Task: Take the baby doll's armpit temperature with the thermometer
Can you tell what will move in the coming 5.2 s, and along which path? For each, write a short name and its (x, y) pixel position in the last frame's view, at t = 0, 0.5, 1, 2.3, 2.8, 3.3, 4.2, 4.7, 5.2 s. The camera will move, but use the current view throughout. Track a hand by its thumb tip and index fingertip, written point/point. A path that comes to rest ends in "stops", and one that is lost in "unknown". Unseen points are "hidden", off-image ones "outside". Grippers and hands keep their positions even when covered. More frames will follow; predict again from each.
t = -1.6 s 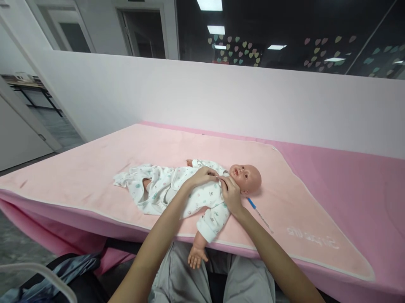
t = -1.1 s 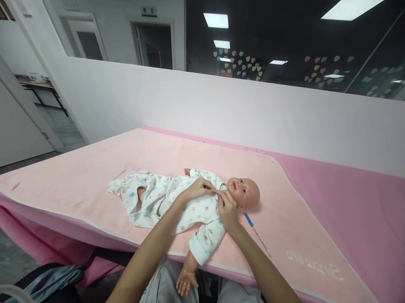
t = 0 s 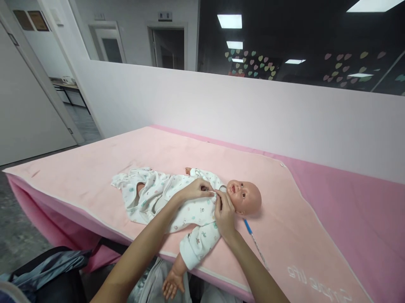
white patterned baby onesie: (176, 200) (177, 203) (177, 202) (171, 203) stops
left hand: (214, 195)/(213, 196) (214, 195)/(215, 196) (215, 197)/(215, 197) (195, 198)/(198, 196) (195, 203)/(198, 198) stops
right hand: (219, 198)/(213, 191) (219, 198)/(214, 193) (222, 200)/(216, 194) (203, 198)/(198, 197) stops

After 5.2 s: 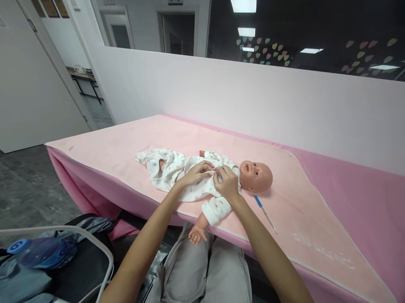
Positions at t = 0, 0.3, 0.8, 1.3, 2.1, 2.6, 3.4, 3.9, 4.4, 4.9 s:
glass thermometer with blue end: (266, 215) (266, 215) (266, 215) (266, 215) (266, 215) (266, 215) (266, 215) (266, 215) (266, 216) (278, 214)
right hand: (217, 173)/(214, 172) (216, 173)/(214, 173) (216, 173)/(215, 174) (216, 173)/(214, 174) (217, 173)/(214, 175) (218, 173)/(214, 173) (218, 172)/(214, 173) (220, 174)/(215, 171) (276, 228)/(279, 227) (281, 206)/(278, 214)

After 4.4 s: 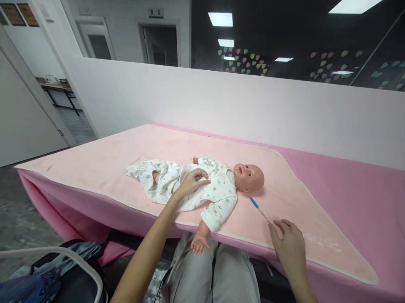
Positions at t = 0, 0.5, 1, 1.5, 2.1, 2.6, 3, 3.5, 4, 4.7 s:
glass thermometer with blue end: (262, 214) (273, 210) (270, 214) (270, 217) (266, 215) (262, 208) (258, 200) (266, 219) (274, 238) (254, 205)
right hand: (272, 224)/(275, 223) (274, 203)/(273, 211) (259, 206)/(260, 219) (259, 206)/(259, 219) (259, 208)/(258, 215) (270, 210)/(264, 215) (274, 201)/(266, 218) unknown

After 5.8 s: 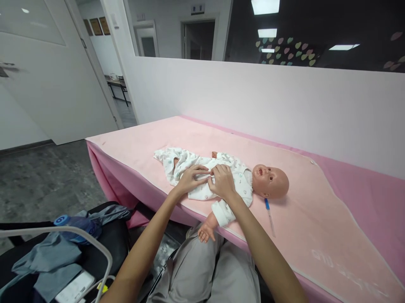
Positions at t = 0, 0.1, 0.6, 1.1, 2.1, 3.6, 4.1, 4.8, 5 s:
glass thermometer with blue end: (270, 217) (270, 217) (270, 217) (270, 217) (270, 217) (270, 217) (286, 225) (305, 222) (296, 222)
left hand: (208, 178)/(211, 173) (209, 177)/(211, 173) (209, 176)/(209, 174) (208, 176)/(210, 174) (206, 175)/(210, 175) (206, 175)/(209, 174) (208, 174)/(211, 173) (238, 163)/(237, 168) (238, 164)/(238, 169)
right hand: (211, 176)/(211, 175) (212, 175)/(212, 175) (211, 174)/(210, 175) (212, 174)/(209, 175) (211, 174)/(209, 176) (230, 187)/(226, 182) (301, 235)/(295, 237) (284, 206)/(275, 222) (272, 204)/(265, 206)

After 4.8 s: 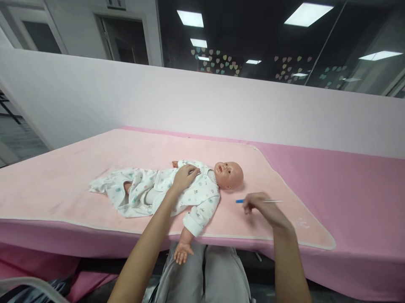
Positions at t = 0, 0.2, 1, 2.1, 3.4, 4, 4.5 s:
glass thermometer with blue end: (258, 201) (253, 204) (236, 216) (228, 197) stops
left hand: (200, 169)/(201, 174) (200, 170)/(202, 175) (206, 180)/(208, 179) (203, 175)/(207, 174) (186, 180)/(190, 182) (190, 183)/(192, 183) (191, 184)/(191, 183)
right hand: (243, 195)/(240, 211) (234, 198)/(230, 201) (226, 208)/(227, 207) (205, 177)/(199, 171) (203, 183)/(199, 184) (204, 186)/(202, 188) (206, 187)/(204, 191)

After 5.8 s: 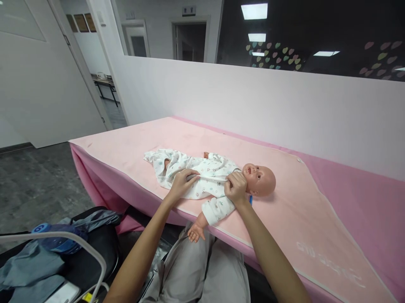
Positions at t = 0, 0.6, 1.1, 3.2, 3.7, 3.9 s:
glass thermometer with blue end: (251, 200) (254, 205) (256, 209) hidden hidden hidden
white patterned baby onesie: (194, 176) (194, 176) (190, 175) (183, 174) (191, 176) (190, 174)
left hand: (199, 177)/(199, 176) (208, 166)/(208, 166) (225, 160)/(226, 159) unknown
right hand: (230, 181)/(228, 185) (237, 191)/(236, 188) (265, 217)/(263, 213) (228, 166)/(223, 160) (229, 167)/(224, 163) (230, 174)/(225, 172)

